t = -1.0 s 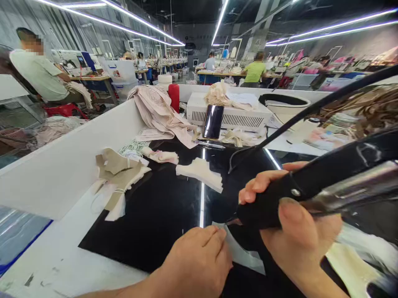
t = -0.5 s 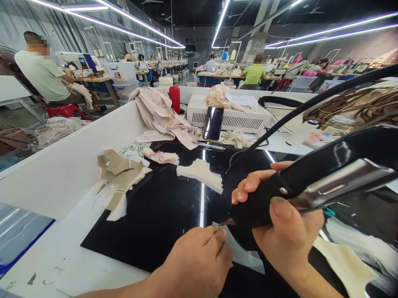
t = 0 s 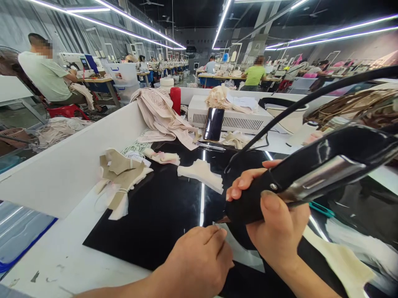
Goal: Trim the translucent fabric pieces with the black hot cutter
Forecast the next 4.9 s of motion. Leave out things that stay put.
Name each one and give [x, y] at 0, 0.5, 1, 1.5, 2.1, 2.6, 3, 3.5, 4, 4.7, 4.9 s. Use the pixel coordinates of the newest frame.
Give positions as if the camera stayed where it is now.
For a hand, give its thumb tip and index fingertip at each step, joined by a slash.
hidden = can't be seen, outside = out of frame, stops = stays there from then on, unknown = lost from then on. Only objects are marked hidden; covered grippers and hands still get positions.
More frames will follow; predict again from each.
black hot cutter: [311, 174] [321, 186] [330, 195] [328, 196] [335, 202] [336, 203] [330, 199] [295, 176] [284, 185] [277, 195] [278, 194]
translucent fabric piece: [236, 250] [220, 232] [216, 223] [215, 222] [215, 221] [217, 221] [216, 220] [210, 223] [210, 238] [206, 238] [205, 237]
left hand: [235, 254]/[226, 250] [225, 247]/[221, 233] [215, 238]/[214, 225] [216, 236]/[214, 225] [214, 232]/[215, 222] [214, 225]/[215, 220] [211, 220]/[217, 218] [185, 231]/[189, 218] [194, 238]/[198, 233] [188, 220]/[199, 224] [186, 219]/[199, 222]
right hand: [260, 188]/[264, 168] [284, 195]/[288, 173] [299, 205]/[297, 181] [288, 207]/[289, 184] [302, 214]/[299, 190] [294, 214]/[294, 189] [292, 210]/[291, 186] [247, 198]/[252, 174] [232, 205]/[239, 178] [239, 206]/[242, 182] [237, 204]/[242, 182]

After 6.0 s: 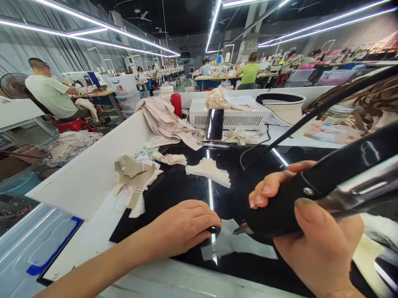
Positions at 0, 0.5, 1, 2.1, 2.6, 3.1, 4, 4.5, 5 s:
black hot cutter: [333, 184] [335, 178] [335, 187] [362, 180] [375, 175] [363, 181] [377, 240] [392, 229] [392, 191]
translucent fabric piece: [229, 238] [237, 244] [235, 245] [232, 232] [232, 229] [230, 233] [231, 235] [237, 230] [240, 231]
left hand: [211, 235]/[225, 231] [222, 271]/[239, 231] [225, 283]/[244, 230] [216, 248]/[213, 245] [226, 226]/[230, 214] [247, 287]/[244, 230] [247, 286]/[247, 235] [241, 264]/[243, 231] [237, 245]/[243, 247]
right hand: [291, 192]/[291, 172] [282, 197]/[283, 173] [285, 198]/[285, 176] [321, 192]/[312, 167] [317, 193]/[314, 169] [295, 193]/[305, 175] [354, 252]/[326, 206] [360, 239]/[334, 197] [343, 196]/[349, 174]

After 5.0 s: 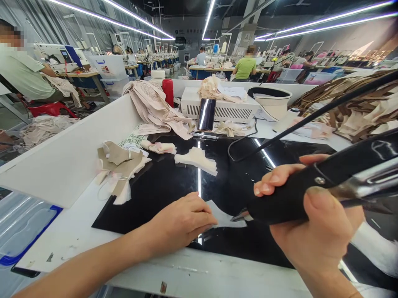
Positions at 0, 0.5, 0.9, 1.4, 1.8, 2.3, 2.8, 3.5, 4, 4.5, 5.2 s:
black hot cutter: [333, 175] [316, 184] [323, 176] [311, 191] [306, 204] [331, 195] [351, 168] [344, 168] [350, 163] [356, 153] [352, 176]
translucent fabric piece: [218, 215] [217, 214] [221, 213] [220, 212] [220, 215] [219, 214] [220, 213] [219, 213] [220, 213] [212, 214] [201, 204]
left hand: [213, 226]/[219, 228] [214, 228]/[220, 229] [212, 240]/[220, 228] [212, 250]/[219, 228] [210, 250]/[222, 227] [215, 255]/[214, 233] [219, 249]/[225, 218] [218, 248]/[225, 218] [218, 247]/[224, 219] [203, 210]/[210, 199] [200, 197]/[201, 199]
right hand: [297, 180]/[306, 162] [273, 196]/[276, 172] [286, 183]/[288, 163] [270, 196]/[275, 174] [284, 215]/[276, 182] [313, 196]/[304, 170] [292, 176]/[299, 159] [287, 175]/[293, 160] [293, 168]/[305, 155] [294, 166]/[304, 148] [212, 198]/[209, 201]

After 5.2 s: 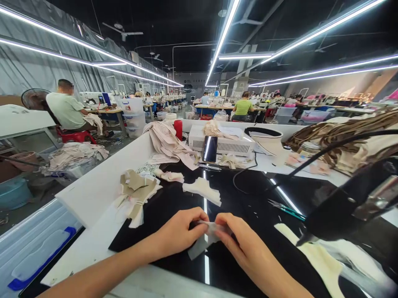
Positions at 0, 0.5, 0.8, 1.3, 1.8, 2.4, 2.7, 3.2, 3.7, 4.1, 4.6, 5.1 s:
translucent fabric piece: [207, 234] [206, 189] [205, 190] [204, 188] [207, 193] [210, 196] [209, 195] [209, 197] [219, 213] [219, 214] [220, 212] [210, 189]
left hand: [206, 227]/[207, 229] [203, 183]/[202, 175] [206, 182]/[204, 177] [203, 183]/[203, 178] [199, 194]/[207, 187] [204, 194]/[209, 192] [206, 197]/[209, 193] [207, 194]/[208, 189] [204, 193]/[208, 191] [205, 195]/[210, 186] [217, 213]/[215, 212] [203, 192]/[203, 191]
right hand: [217, 227]/[214, 231] [213, 187]/[211, 190] [211, 187]/[209, 191] [208, 191]/[209, 184] [215, 206]/[213, 195] [217, 206]/[219, 209] [219, 202]/[220, 210] [221, 207]/[223, 212] [241, 233]/[245, 237] [234, 225]/[238, 224] [229, 216]/[232, 225] [218, 192]/[221, 196]

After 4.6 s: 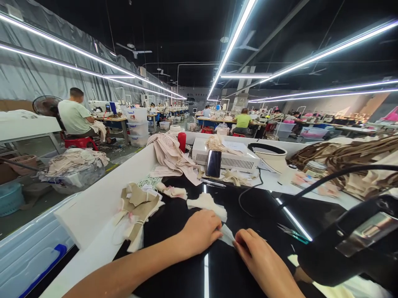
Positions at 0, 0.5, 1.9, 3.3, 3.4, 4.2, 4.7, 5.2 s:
translucent fabric piece: [226, 234] [216, 208] [207, 202] [206, 200] [206, 200] [206, 199] [210, 199] [210, 199]
left hand: [223, 236]/[221, 235] [208, 211]/[208, 210] [202, 211]/[200, 203] [201, 207]/[201, 205] [201, 207]/[202, 205] [201, 208]/[203, 202] [201, 209]/[207, 201] outside
right hand: [237, 240]/[239, 251] [224, 212]/[228, 217] [214, 212]/[212, 198] [213, 207]/[209, 199] [213, 208]/[211, 197] [207, 215]/[207, 198] outside outside

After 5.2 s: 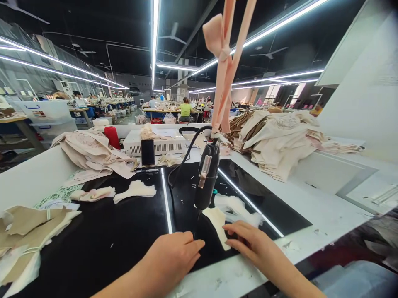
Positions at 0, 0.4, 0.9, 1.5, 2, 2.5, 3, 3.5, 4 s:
translucent fabric piece: [234, 207] [234, 207] [227, 202] [232, 234] [208, 258] [168, 263] [149, 261] [143, 264] [153, 237]
left hand: [195, 252]/[201, 248] [210, 249]/[212, 242] [218, 254]/[218, 239] [214, 240]/[217, 232] [208, 237]/[205, 246] [165, 249]/[163, 250] [146, 247]/[142, 249] [151, 237]/[148, 241] [146, 239]/[153, 241]
right hand: [228, 235]/[222, 234] [225, 231]/[220, 240] [229, 194]/[226, 201] [268, 213]/[245, 229] [220, 238]/[211, 256] unknown

